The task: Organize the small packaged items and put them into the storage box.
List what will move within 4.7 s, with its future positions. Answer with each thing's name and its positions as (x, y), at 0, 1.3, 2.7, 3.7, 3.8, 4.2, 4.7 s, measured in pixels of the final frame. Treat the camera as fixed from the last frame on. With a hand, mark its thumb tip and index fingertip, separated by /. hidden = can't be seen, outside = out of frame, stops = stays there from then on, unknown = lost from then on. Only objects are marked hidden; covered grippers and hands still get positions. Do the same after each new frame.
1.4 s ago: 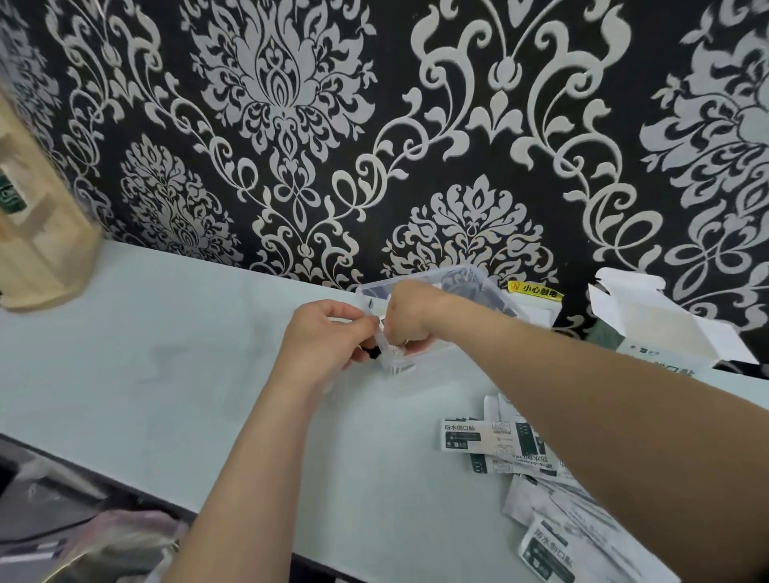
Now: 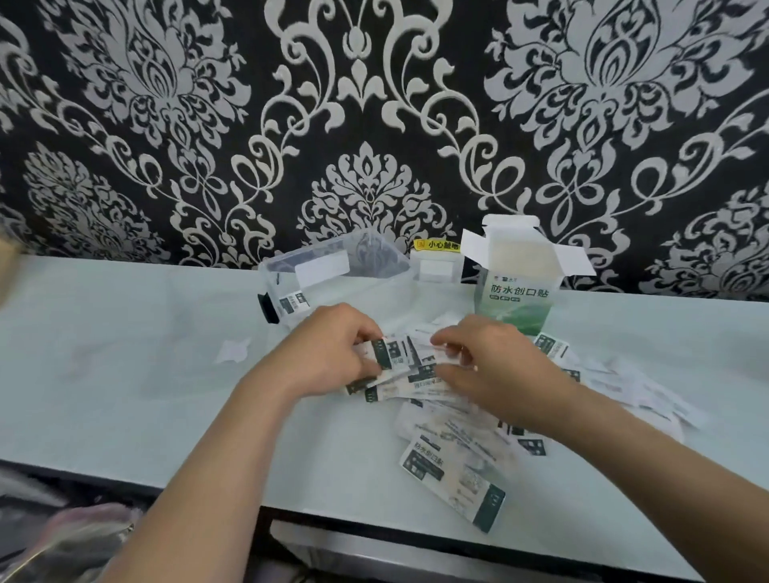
stack of bandage packets: (421, 357) (509, 324) (482, 342) (495, 328) (496, 328) (497, 300) (482, 325)
left hand: (379, 368)/(389, 360) (420, 285)/(431, 279) (505, 400)/(514, 320) (451, 393)/(462, 378) (447, 396)/(460, 374) (415, 297)/(433, 292) (462, 324)/(458, 283)
right hand: (430, 362)/(423, 334) (498, 298)/(477, 309) (457, 367)/(472, 366) (481, 341)/(478, 363) (481, 340)/(478, 364) (478, 302)/(461, 330) (459, 315)/(443, 342)

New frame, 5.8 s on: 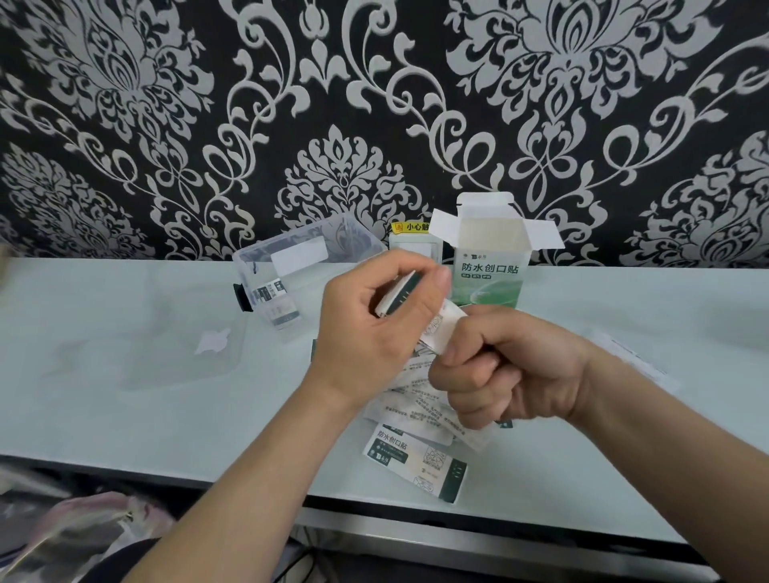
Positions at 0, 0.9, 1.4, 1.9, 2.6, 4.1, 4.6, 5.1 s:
stack of bandage packets: (427, 313) (397, 312) (427, 307) (309, 213) (297, 296) (289, 300) stops
stack of bandage packets: hidden hidden hidden hidden hidden (393, 337) (372, 332) (390, 288)
left hand: (445, 275)/(445, 287) (407, 280)/(406, 300) (473, 360)/(450, 223) (244, 252)/(240, 228) (257, 290)/(266, 291) (374, 351)/(380, 333) (345, 348)/(367, 307) (358, 293)/(388, 282)
right hand: (436, 364)/(480, 337) (389, 356)/(420, 348) (416, 314)/(424, 296) (317, 239)/(324, 227) (299, 294)/(311, 294) (408, 383)/(412, 343) (413, 356)/(428, 355) (444, 306)/(432, 321)

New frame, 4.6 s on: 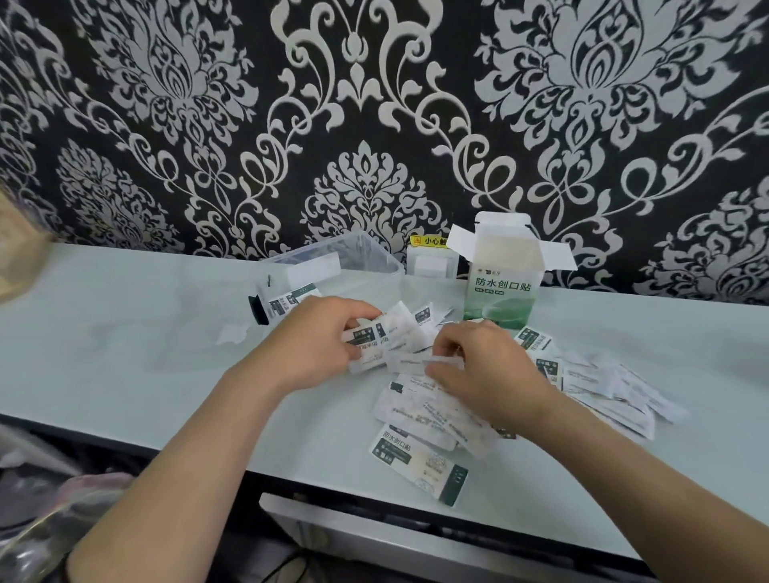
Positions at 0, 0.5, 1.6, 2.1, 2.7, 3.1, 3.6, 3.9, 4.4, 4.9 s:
stack of bandage packets: (384, 337) (406, 294) (438, 311) (460, 310) (472, 307) (508, 328) (520, 339) (510, 332) (485, 318) (471, 321)
left hand: (358, 349)/(382, 312) (376, 296)/(405, 288) (428, 315)/(434, 289) (452, 316)/(457, 306) (478, 320)/(478, 297) (442, 474)/(481, 382) (436, 395)/(449, 378) (423, 315)/(428, 333) (474, 339)/(476, 305) (429, 290)/(445, 292)
right hand: (423, 362)/(437, 362) (456, 315)/(444, 329) (471, 318)/(452, 310) (461, 307)/(450, 307) (506, 265)/(451, 286) (498, 291)/(482, 322) (496, 308)/(497, 330) (492, 271)/(466, 308) (468, 289)/(446, 304) (455, 307)/(440, 303)

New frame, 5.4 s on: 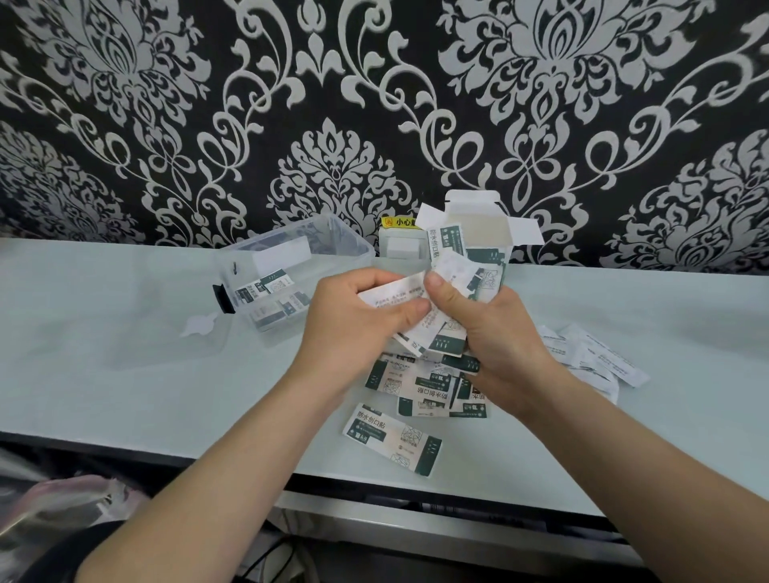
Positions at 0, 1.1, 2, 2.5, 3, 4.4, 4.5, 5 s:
stack of bandage packets: (447, 298) (453, 292) (422, 337) (426, 345) (431, 349) (444, 354) (443, 349) (437, 325)
left hand: (430, 303)/(419, 286) (418, 268)/(431, 285) (405, 279)/(409, 244) (400, 276)/(425, 249) (415, 331)/(427, 273) (468, 429)/(482, 291) (453, 410)/(476, 290) (459, 390)/(458, 270)
right hand: (425, 282)/(417, 275) (444, 259)/(420, 275) (391, 306)/(372, 335) (410, 273)/(365, 337) (408, 284)/(378, 341) (402, 334)/(384, 317) (400, 336)/(389, 318) (405, 342)/(406, 337)

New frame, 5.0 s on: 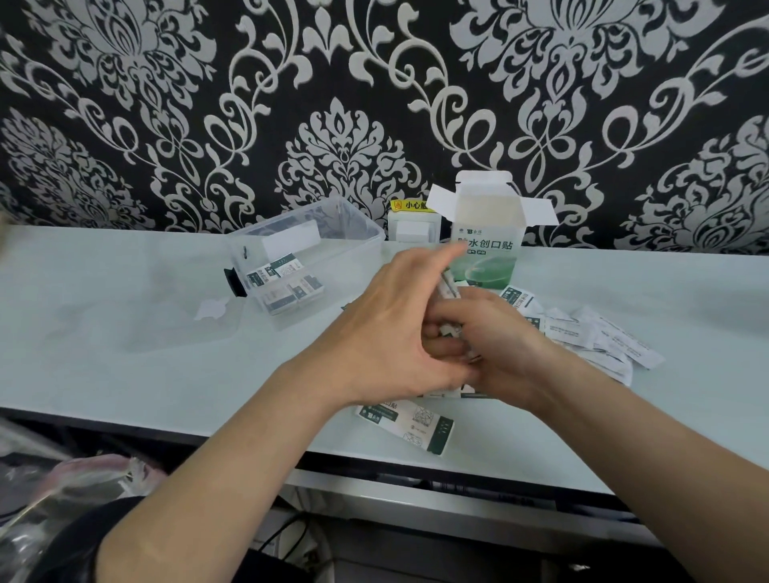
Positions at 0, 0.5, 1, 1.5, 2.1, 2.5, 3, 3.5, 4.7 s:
stack of bandage packets: (449, 307) (441, 309) (436, 341) (427, 325) (426, 312) (414, 304) (412, 284) (382, 285) (312, 173)
green and white bandage packet: (406, 423) (425, 453) (433, 338) hidden hidden hidden hidden hidden hidden
left hand: (472, 370)/(470, 251) (426, 459)/(431, 427) (395, 312)/(418, 308) (435, 289)/(439, 254) (394, 266)/(403, 290) (390, 251)/(386, 284) (406, 222)/(422, 241) (379, 223)/(362, 264) (288, 221)/(261, 137)
right hand: (417, 324)/(418, 318) (420, 304)/(401, 308) (401, 298)/(391, 332) (413, 345)/(437, 333) (407, 285)/(382, 292) (408, 282)/(398, 300) (418, 300)/(416, 284) (363, 290)/(387, 287) (305, 191)/(317, 174)

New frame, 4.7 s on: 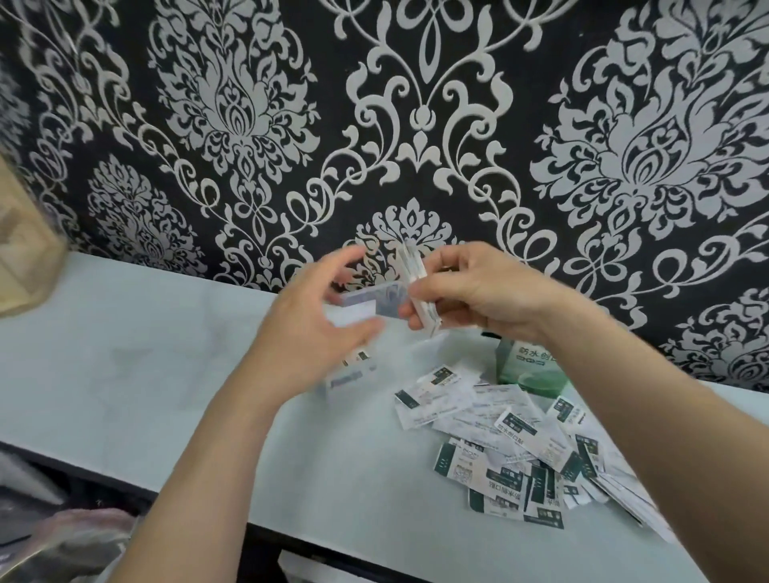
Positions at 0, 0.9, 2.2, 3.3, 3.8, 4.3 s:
stack of bandage packets: (417, 286) (371, 342) stops
stack of bandage packets: hidden hidden (515, 421) (536, 398) (549, 394) (543, 413)
left hand: (383, 321)/(375, 247) (326, 318)/(333, 321) (446, 419)/(450, 412) (506, 409)/(525, 373) (469, 465)/(480, 411) (439, 416)/(456, 403)
right hand: (406, 299)/(420, 287) (360, 337)/(373, 331) (514, 429)/(513, 403) (521, 376)/(503, 388) (532, 401)/(532, 410) (525, 452)/(538, 435)

